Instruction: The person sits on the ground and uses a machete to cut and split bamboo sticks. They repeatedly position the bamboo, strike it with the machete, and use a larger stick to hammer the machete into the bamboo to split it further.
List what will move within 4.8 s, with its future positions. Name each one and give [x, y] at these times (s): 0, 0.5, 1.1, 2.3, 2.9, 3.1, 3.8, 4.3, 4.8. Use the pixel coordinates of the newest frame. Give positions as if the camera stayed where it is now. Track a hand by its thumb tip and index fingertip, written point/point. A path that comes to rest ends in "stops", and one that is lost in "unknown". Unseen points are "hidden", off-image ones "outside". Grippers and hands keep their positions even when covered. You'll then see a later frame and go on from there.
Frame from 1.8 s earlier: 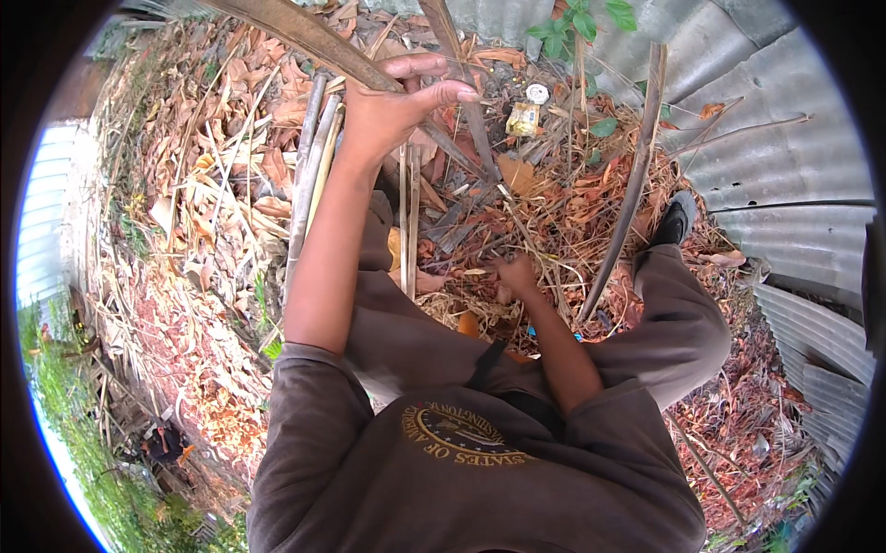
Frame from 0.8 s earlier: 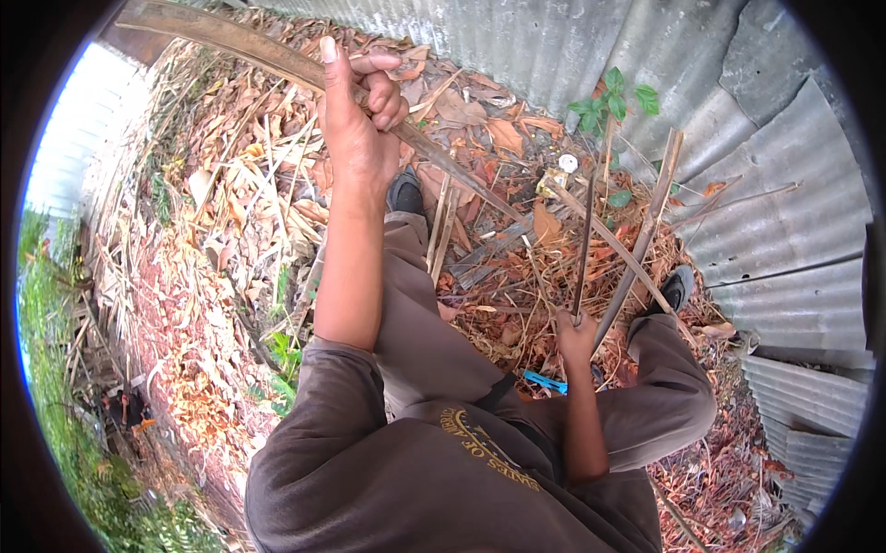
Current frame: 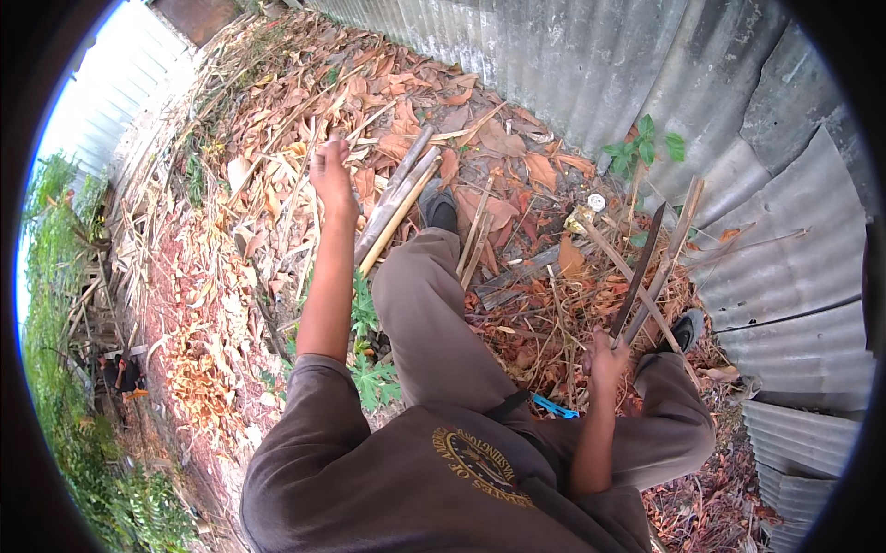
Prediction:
machete: [635, 281] [691, 344] [689, 354] [691, 352] [689, 377] [688, 378] [683, 366] [677, 359] [696, 383]
thin split bamboo strip: [631, 276] [645, 296] [634, 321] hidden hidden hidden hidden hidden hidden
wide weathered bamboo piece: [666, 263] [666, 263] [666, 263] [666, 263] [666, 263] [663, 288] [666, 283] [667, 276] [608, 173]
left hand: [335, 137]/[341, 140] [625, 300]/[643, 281] [578, 303]/[579, 284] [584, 259]/[578, 244] [651, 307]/[631, 291] [650, 302]/[633, 300] [642, 298]/[630, 298] [648, 298]/[638, 291] [659, 61]/[654, 67]
right hand: [598, 327]/[601, 337] [642, 370]/[640, 374] [637, 371]/[635, 380] [638, 366]/[638, 371] [640, 384]/[633, 397] [637, 385]/[633, 394] [629, 377]/[629, 386] [625, 375]/[621, 385] [651, 379]/[646, 388]

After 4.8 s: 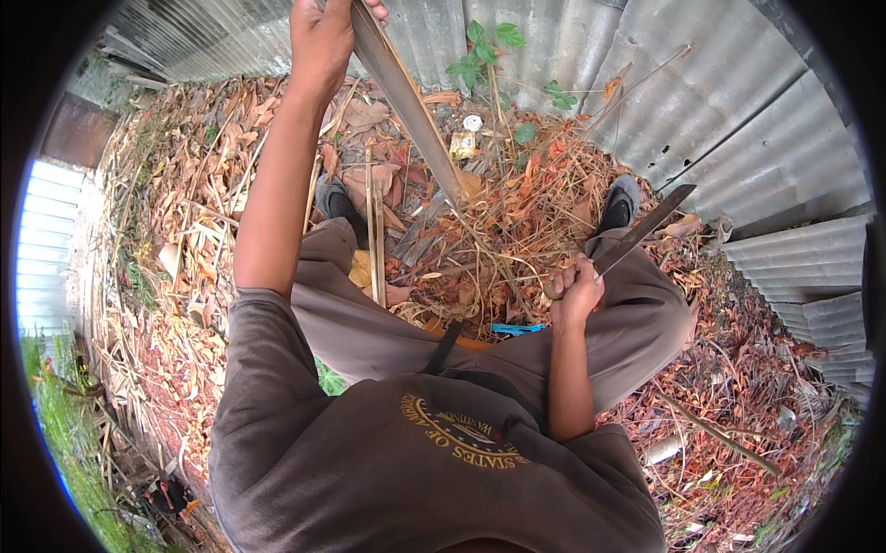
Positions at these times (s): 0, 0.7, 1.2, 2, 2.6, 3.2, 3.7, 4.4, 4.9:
machete: [634, 238] [607, 200] [365, 38] outside outside [385, 56] [382, 45] [396, 134] [413, 92]
wide weathered bamboo piece: [395, 86] [364, 86] [376, 77] [375, 72] [373, 74] [365, 80] [315, 80] [356, 93] [380, 93]
left hand: outside [391, 89]/[401, 104] [380, 109]/[420, 113] [376, 101]/[417, 111] [372, 103]/[415, 110] [361, 111]/[385, 82] unknown
right hand: [582, 255]/[580, 266] [563, 261]/[565, 263] [405, 176]/[437, 158] [396, 132]/[437, 104] [369, 99]/[404, 70] [429, 157]/[443, 140] [442, 152]/[460, 134] [441, 197]/[451, 182] [454, 150]/[460, 141]

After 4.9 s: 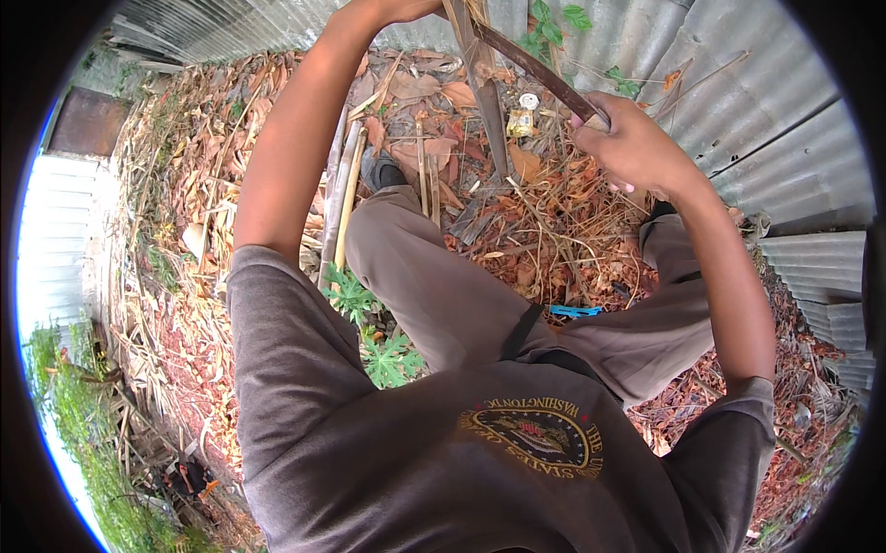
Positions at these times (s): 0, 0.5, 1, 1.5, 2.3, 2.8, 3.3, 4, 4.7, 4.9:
machete: [533, 66] [482, 80] [498, 85] [500, 125] [568, 59] [542, 67] [521, 60] [551, 60] [486, 114] [472, 81]
wide weathered bamboo piece: [478, 62] [422, 61] [425, 29] [437, 69] [525, 60] [513, 42] [498, 31] [534, 34] [494, 25] [491, 26]
thick yellow bamboo stick: [347, 200] [347, 200] [347, 200] [347, 200] [347, 200] [347, 200] [347, 200] [352, 213] [299, 90] [374, 89]
left hand: outside [413, 27]/[415, 20] outside outside [397, 23]/[386, 27] [367, 102]/[383, 121] [355, 136]/[364, 143] [350, 240]/[344, 236] [350, 153]/[344, 160] [416, 156]/[414, 149]
right hand: [577, 134]/[577, 124] [528, 125]/[529, 114] [553, 142]/[554, 122] [530, 204]/[529, 203] [590, 129]/[591, 119] [573, 148]/[578, 131] [511, 116]/[527, 107] [529, 130]/[541, 110] [467, 134]/[474, 127] [437, 115]/[442, 117]

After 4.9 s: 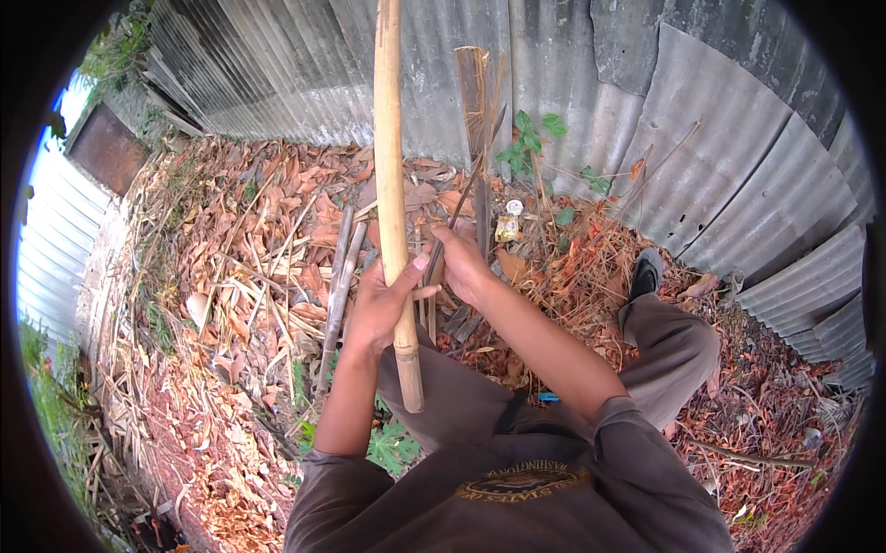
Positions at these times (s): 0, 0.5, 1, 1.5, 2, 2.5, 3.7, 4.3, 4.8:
machete: [464, 194] [460, 188] [431, 167] [464, 169] [459, 160] [465, 165] [453, 173] [452, 174] [465, 169]
wide weathered bamboo piece: [479, 145] [476, 149] [449, 142] [499, 143] [483, 138] [498, 140] [484, 140] [485, 143] [491, 136]
thick yellow bamboo stick: [392, 200] [388, 256] [375, 231] [693, 139] [635, 130] [560, 194] [553, 203] [550, 203] [575, 152]
left hand: [421, 257]/[418, 251] [408, 260]/[419, 263] [391, 228]/[400, 247] [426, 215]/[401, 222] [413, 206]/[401, 199] [421, 199]/[410, 195] [409, 201]/[397, 198] [410, 206]/[397, 204] [410, 209]/[400, 205]
right hand: [435, 224]/[439, 225] [407, 229]/[402, 250] [445, 302]/[448, 283] [621, 243]/[632, 236] [631, 239]/[638, 232] [596, 305]/[597, 296] [597, 320]/[597, 309] [598, 325]/[600, 318] [609, 272]/[614, 270]

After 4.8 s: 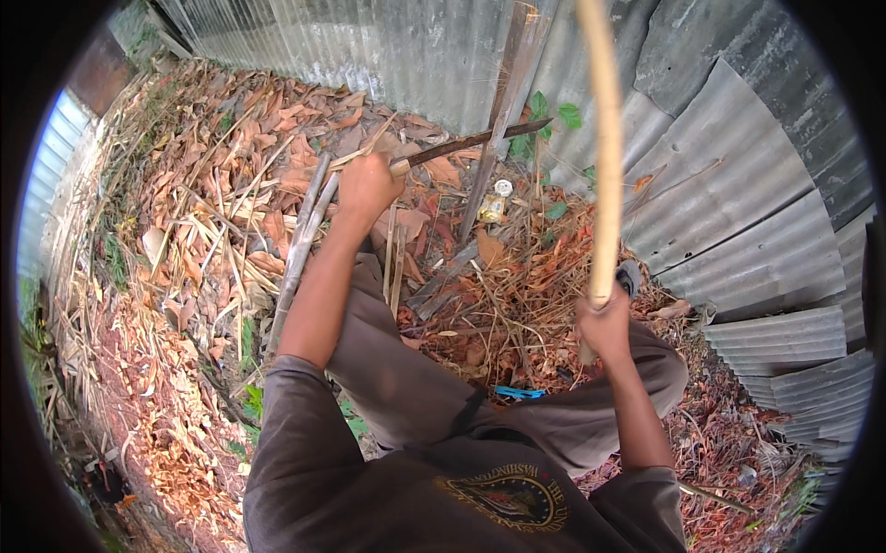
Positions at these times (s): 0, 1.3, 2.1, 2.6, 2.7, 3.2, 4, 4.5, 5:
machete: [464, 144] [445, 140] [421, 143] [437, 143] [428, 147] [454, 176] [444, 198] [435, 212] [444, 214]
wide weathered bamboo piece: [501, 113] [483, 119] [448, 120] [461, 120] [454, 122] [490, 126] [489, 122] [481, 125] [499, 130]
thick yellow bamboo stick: [609, 166] [549, 213] [792, 209] [580, 201] [780, 226] [586, 203] [718, 197] [525, 251] [513, 275]
left hand: [393, 176]/[382, 169] [381, 160]/[378, 153] [359, 166]/[354, 160] [366, 169]/[361, 161] [364, 172]/[359, 163] [385, 188]/[381, 179] [394, 214]/[387, 209] [390, 223]/[384, 219] [395, 227]/[390, 222]
right hand: [603, 293]/[608, 291] [562, 344]/[566, 337] [697, 285]/[707, 280] [573, 338]/[573, 324] [685, 305]/[694, 300] [585, 334]/[582, 322] [639, 296]/[651, 294] [532, 334]/[534, 330] [516, 344]/[520, 345]

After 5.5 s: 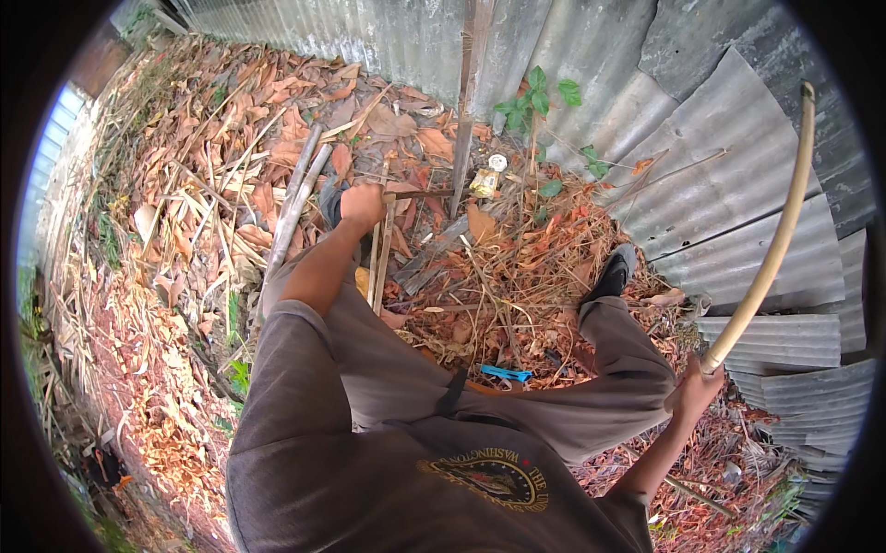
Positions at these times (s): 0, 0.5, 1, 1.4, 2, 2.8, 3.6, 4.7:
machete: [426, 194] [414, 216] [449, 260] [451, 277] [461, 266] [477, 249] [470, 249] [471, 260]
wide weathered bamboo piece: [468, 97] [389, 114] [458, 163] [406, 304] [488, 303] [515, 116] [426, 77] [394, 118]
thick yellow bamboo stick: [782, 238] [675, 420] hidden hidden hidden hidden hidden hidden
left hand: [378, 206]/[373, 200] [373, 240]/[366, 234] [461, 292]/[450, 294] [464, 302]/[451, 298] [487, 301]/[471, 294] [489, 296]/[472, 288] [451, 78]/[437, 63] [423, 85]/[398, 97]
right hand: [690, 356]/[696, 360] [619, 443]/[619, 448] [607, 429]/[612, 432] [608, 366]/[624, 353] [487, 290]/[498, 257] [475, 265]/[495, 261] [480, 286]/[492, 274] [468, 299]/[478, 296]

